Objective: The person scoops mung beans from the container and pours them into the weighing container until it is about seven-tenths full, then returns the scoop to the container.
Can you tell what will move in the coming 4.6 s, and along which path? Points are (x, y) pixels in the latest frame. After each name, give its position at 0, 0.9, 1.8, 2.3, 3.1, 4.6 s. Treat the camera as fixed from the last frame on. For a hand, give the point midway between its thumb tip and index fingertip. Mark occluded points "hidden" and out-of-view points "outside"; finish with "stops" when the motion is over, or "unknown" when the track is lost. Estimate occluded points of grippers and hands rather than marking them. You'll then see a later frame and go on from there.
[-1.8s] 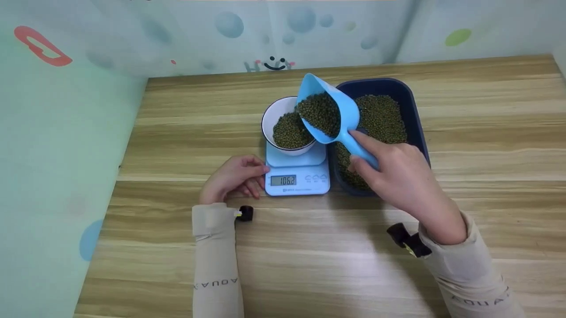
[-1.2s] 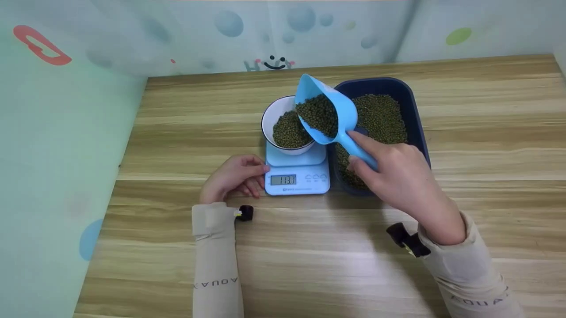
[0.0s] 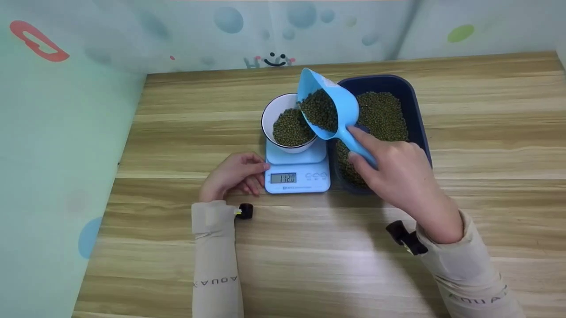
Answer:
light blue plastic scoop: (332, 110) (322, 114) (315, 117) (322, 110) (320, 107) (308, 114)
right hand: (349, 134) (343, 141) (340, 142) (344, 137) (343, 133) (329, 142)

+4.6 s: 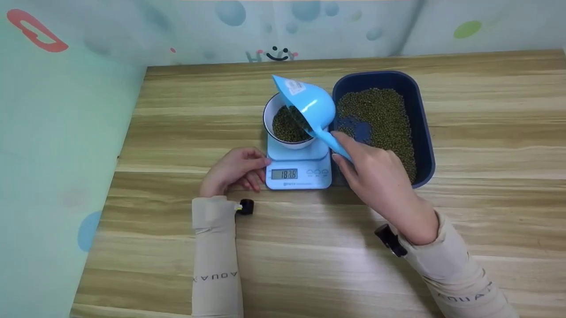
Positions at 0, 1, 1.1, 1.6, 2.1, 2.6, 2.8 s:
light blue plastic scoop: (310, 110) (304, 110) (304, 109) (301, 111) (295, 104) (299, 91) (302, 96)
right hand: (332, 139) (327, 141) (327, 141) (327, 140) (331, 132) (337, 127) (337, 128)

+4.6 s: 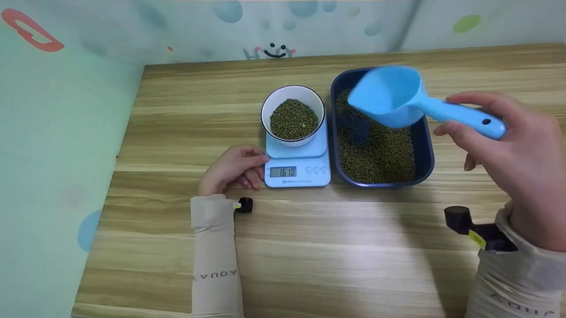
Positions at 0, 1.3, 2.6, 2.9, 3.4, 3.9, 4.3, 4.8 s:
light blue plastic scoop: (403, 99) (420, 158) (408, 141) (403, 138) (389, 127) (377, 124) (371, 125) (366, 120)
right hand: (446, 105) (440, 131) (444, 135) (436, 134) (421, 130) (402, 131) (389, 142) (384, 144)

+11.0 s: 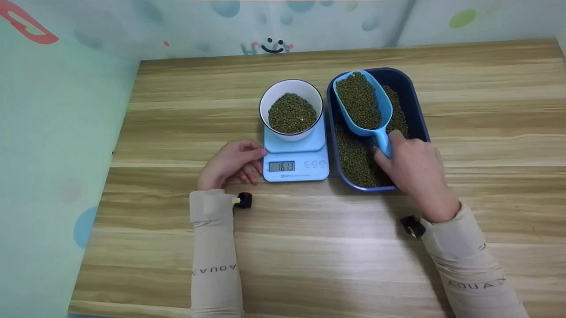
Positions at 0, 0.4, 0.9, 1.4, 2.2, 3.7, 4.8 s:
light blue plastic scoop: (365, 107) (366, 107) (366, 105) (367, 101) (366, 98) (344, 93) (341, 92)
right hand: (385, 144) (385, 143) (384, 142) (385, 140) (408, 131) (400, 107) (396, 101)

